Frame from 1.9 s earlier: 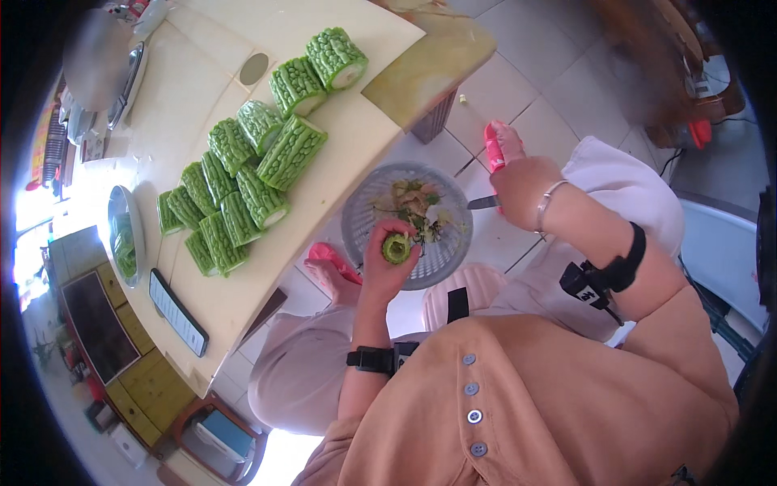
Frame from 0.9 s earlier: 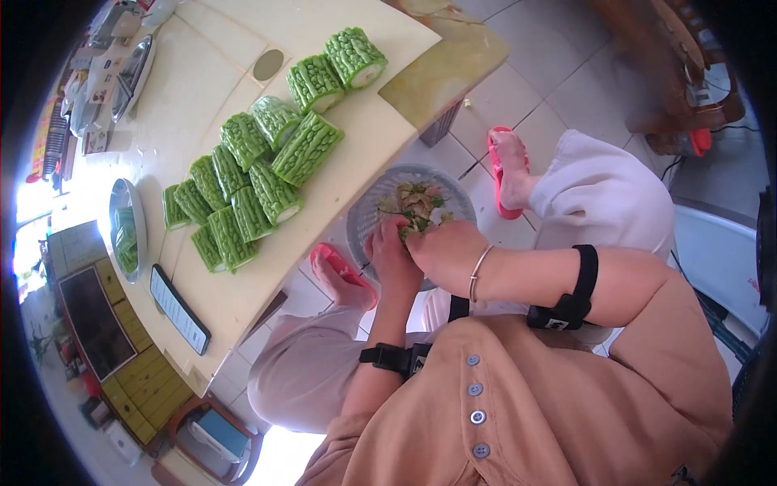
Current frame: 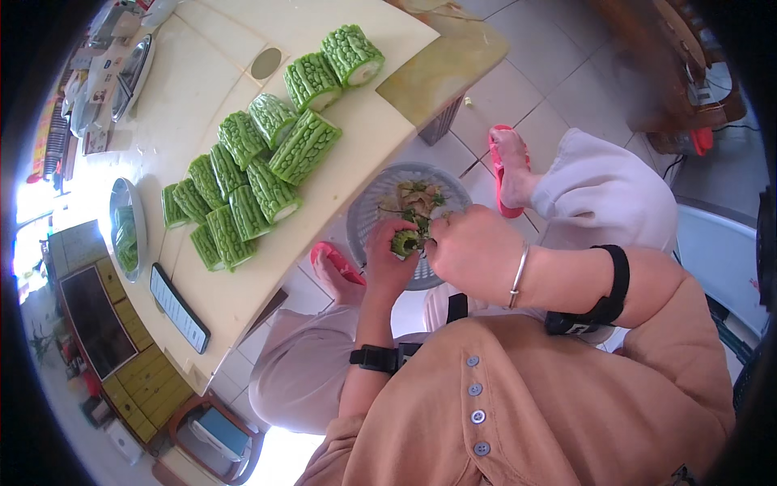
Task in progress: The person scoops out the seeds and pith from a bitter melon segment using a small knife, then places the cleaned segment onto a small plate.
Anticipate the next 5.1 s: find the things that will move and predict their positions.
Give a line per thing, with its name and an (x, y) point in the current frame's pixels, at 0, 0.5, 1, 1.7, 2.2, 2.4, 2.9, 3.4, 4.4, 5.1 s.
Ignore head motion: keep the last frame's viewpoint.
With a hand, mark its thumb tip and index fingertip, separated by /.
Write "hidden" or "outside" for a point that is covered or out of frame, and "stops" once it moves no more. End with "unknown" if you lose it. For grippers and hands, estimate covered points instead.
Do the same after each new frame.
short bitter melon segment: (404, 243) (409, 249) (415, 253) (394, 247) (411, 245) (408, 242) (387, 244) (404, 244) (388, 239) (411, 237)
small black-handled knife: (425, 239) (427, 251) (427, 255) (441, 240) (434, 236) (431, 234) (424, 230) (425, 224) (427, 213) (436, 221)
left hand: (413, 250)/(407, 230) (419, 260)/(415, 238) (427, 265)/(424, 241) (409, 255)/(402, 234) (424, 255)/(419, 233) (425, 250)/(416, 230) (404, 249)/(387, 228) (426, 255)/(410, 230) (406, 242)/(386, 232) (427, 247)/(413, 226)
right hand: (450, 261)/(445, 249) (455, 274)/(447, 260) (453, 279)/(450, 266) (487, 256)/(462, 241) (444, 266)/(439, 255) (436, 258)/(430, 252) (461, 245)/(451, 236) (432, 267)/(432, 259) (447, 237)/(441, 226) (448, 252)/(443, 244)

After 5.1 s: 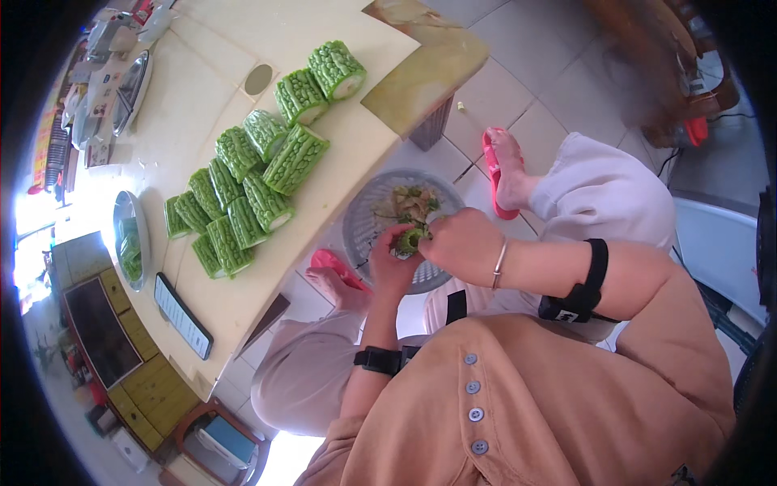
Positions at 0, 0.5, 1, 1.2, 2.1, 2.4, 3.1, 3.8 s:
short bitter melon segment: (408, 242) (394, 243) (405, 245) (385, 241) (404, 257) (378, 256) (394, 255) (389, 252)
small black-handled knife: (429, 225) (436, 230) hidden hidden hidden (407, 259) (416, 258) (410, 230)
left hand: (424, 251)/(410, 230) (412, 253)/(397, 228) (418, 254)/(405, 232) (407, 250)/(390, 229) (423, 268)/(415, 247) (400, 270)/(393, 245) (401, 270)/(398, 243) (400, 268)/(391, 241)
right hand: (443, 255)/(438, 247) (477, 239)/(457, 229) (445, 257)/(438, 246) (455, 241)/(442, 227) (430, 284)/(430, 276) (440, 284)/(420, 265) (451, 272)/(436, 258) (440, 245)/(425, 231)

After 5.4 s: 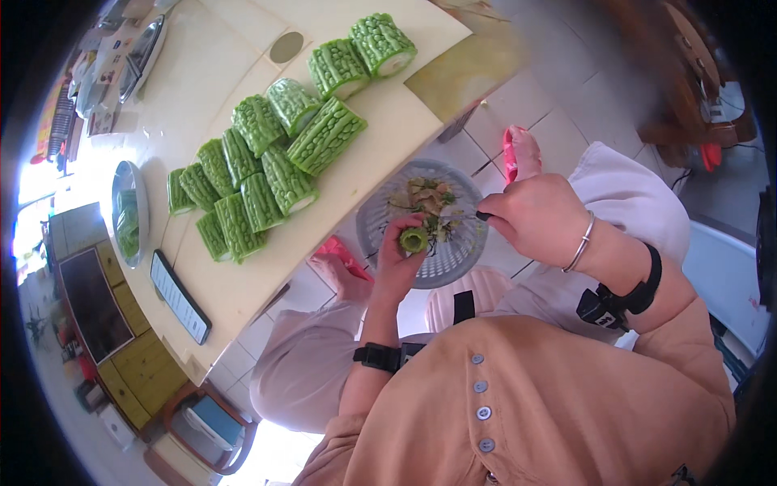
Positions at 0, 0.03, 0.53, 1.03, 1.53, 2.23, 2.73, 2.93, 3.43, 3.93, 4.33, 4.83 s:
short bitter melon segment: (413, 241) (415, 240) (402, 260) (113, 261) (113, 210) (127, 198) stops
short bitter melon segment: (178, 192) (178, 192) (178, 192) (178, 192) (178, 192) (159, 209) (385, 295) (406, 287) (415, 284) (415, 285) (428, 296) (449, 301)
small black-handled knife: (476, 215) (478, 216) (468, 221) (453, 239) (445, 244) (446, 246) (480, 248) (474, 265) (480, 258) (478, 262) (472, 281) (473, 260)
left hand: (425, 253)/(418, 225) (425, 253)/(417, 224) (418, 289)/(391, 234) (128, 255)/(109, 257) (124, 215)/(105, 210) (150, 211)/(165, 193) (425, 309)/(406, 293) (438, 295)/(417, 286) (443, 289)/(421, 279) (440, 292)/(418, 281) (447, 305)/(428, 294) (461, 311)/(449, 297)
right hand: (501, 223)/(498, 218) (500, 224)/(496, 216) (491, 225)/(496, 217) (472, 246)/(468, 233) (461, 248)/(466, 242) (466, 252)/(467, 242) (518, 254)/(507, 236) (516, 265)/(502, 247) (521, 265)/(505, 246) (516, 264)/(504, 250) (507, 284)/(501, 272) (486, 296)/(467, 291)

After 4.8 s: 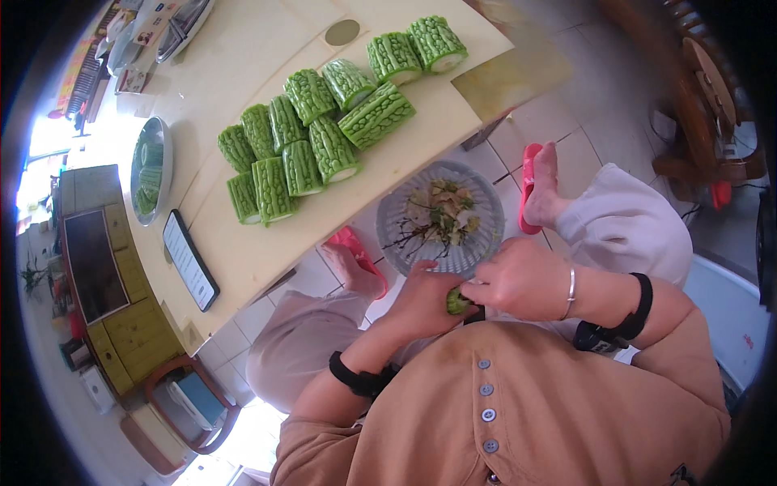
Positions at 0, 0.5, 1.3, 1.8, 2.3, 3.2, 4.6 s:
short bitter melon segment: (458, 300) (424, 259) (427, 265) (447, 281) (437, 287) (419, 263) (433, 275)
small black-handled knife: (491, 256) (495, 233) (480, 248) (474, 270) (462, 275) (519, 231) (479, 260)
left hand: (468, 310)/(458, 296) (437, 266)/(426, 248) (438, 272)/(428, 251) (455, 290)/(450, 267) (454, 300)/(444, 284) (442, 276)/(427, 261) (446, 278)/(438, 262)
right hand: (497, 295)/(479, 288) (533, 242)/(516, 228) (525, 256)/(504, 246) (508, 273)/(503, 266) (505, 280)/(481, 273) (557, 250)/(539, 236) (518, 266)/(509, 261)

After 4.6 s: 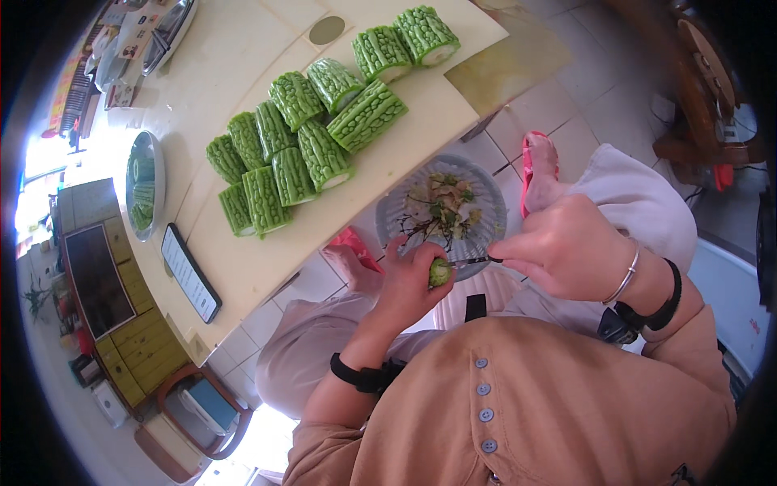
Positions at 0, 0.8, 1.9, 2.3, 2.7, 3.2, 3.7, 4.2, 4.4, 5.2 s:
short bitter melon segment: (438, 272) (455, 268) (412, 260) (423, 261) (451, 253) (415, 250) (427, 250) (426, 249) (428, 248) (428, 239)
small black-handled knife: (484, 259) hidden (478, 249) (465, 256) (465, 251) (511, 225) (494, 258) (485, 249) (476, 253) (472, 247)
left hand: (451, 276)/(442, 260) (460, 280)/(458, 259) (428, 253)/(409, 243) (434, 252)/(420, 245) (452, 252)/(446, 237) (400, 229)/(418, 231) (397, 230)/(427, 232) (399, 228)/(428, 230) (402, 228)/(431, 231) (421, 214)/(435, 216)
right hand: (526, 263)/(515, 258) (515, 265)/(508, 259) (514, 253)/(506, 243) (493, 261)/(489, 253) (488, 256)/(487, 248) (550, 237)/(533, 222) (533, 268)/(513, 256) (525, 260)/(505, 248) (526, 265)/(499, 251) (506, 264)/(489, 252)

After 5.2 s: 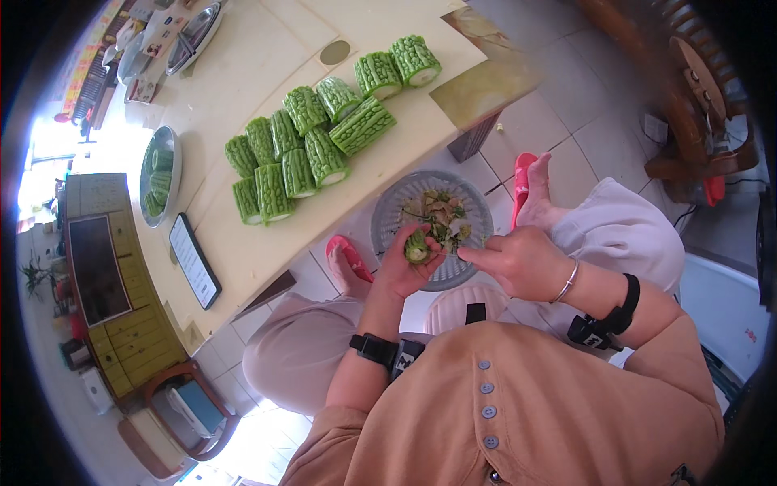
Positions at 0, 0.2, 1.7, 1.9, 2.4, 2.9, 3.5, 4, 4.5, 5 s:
short bitter melon segment: (416, 248) (417, 245) (404, 238) (397, 232) stops
small black-handled knife: (454, 252) (455, 254) (430, 252) (431, 240) (438, 257) (452, 238) (442, 249) (438, 249) (456, 231) (439, 252)
left hand: (411, 224)/(425, 227) (416, 221)/(429, 225) (385, 221)/(401, 223) (378, 218)/(395, 219) (380, 215)/(392, 216) (381, 219)/(398, 218) (388, 216)/(398, 221) (382, 211)/(391, 214) (385, 210)/(396, 214) (387, 209)/(391, 218)
right hand: (486, 268)/(469, 256) (497, 271)/(471, 255) (450, 277)/(442, 265) (455, 250)/(453, 242) (447, 270)/(450, 273) (477, 254)/(473, 243) (463, 267)/(465, 262) (453, 256)/(447, 273) (463, 258)/(460, 242) (454, 262)/(445, 275)

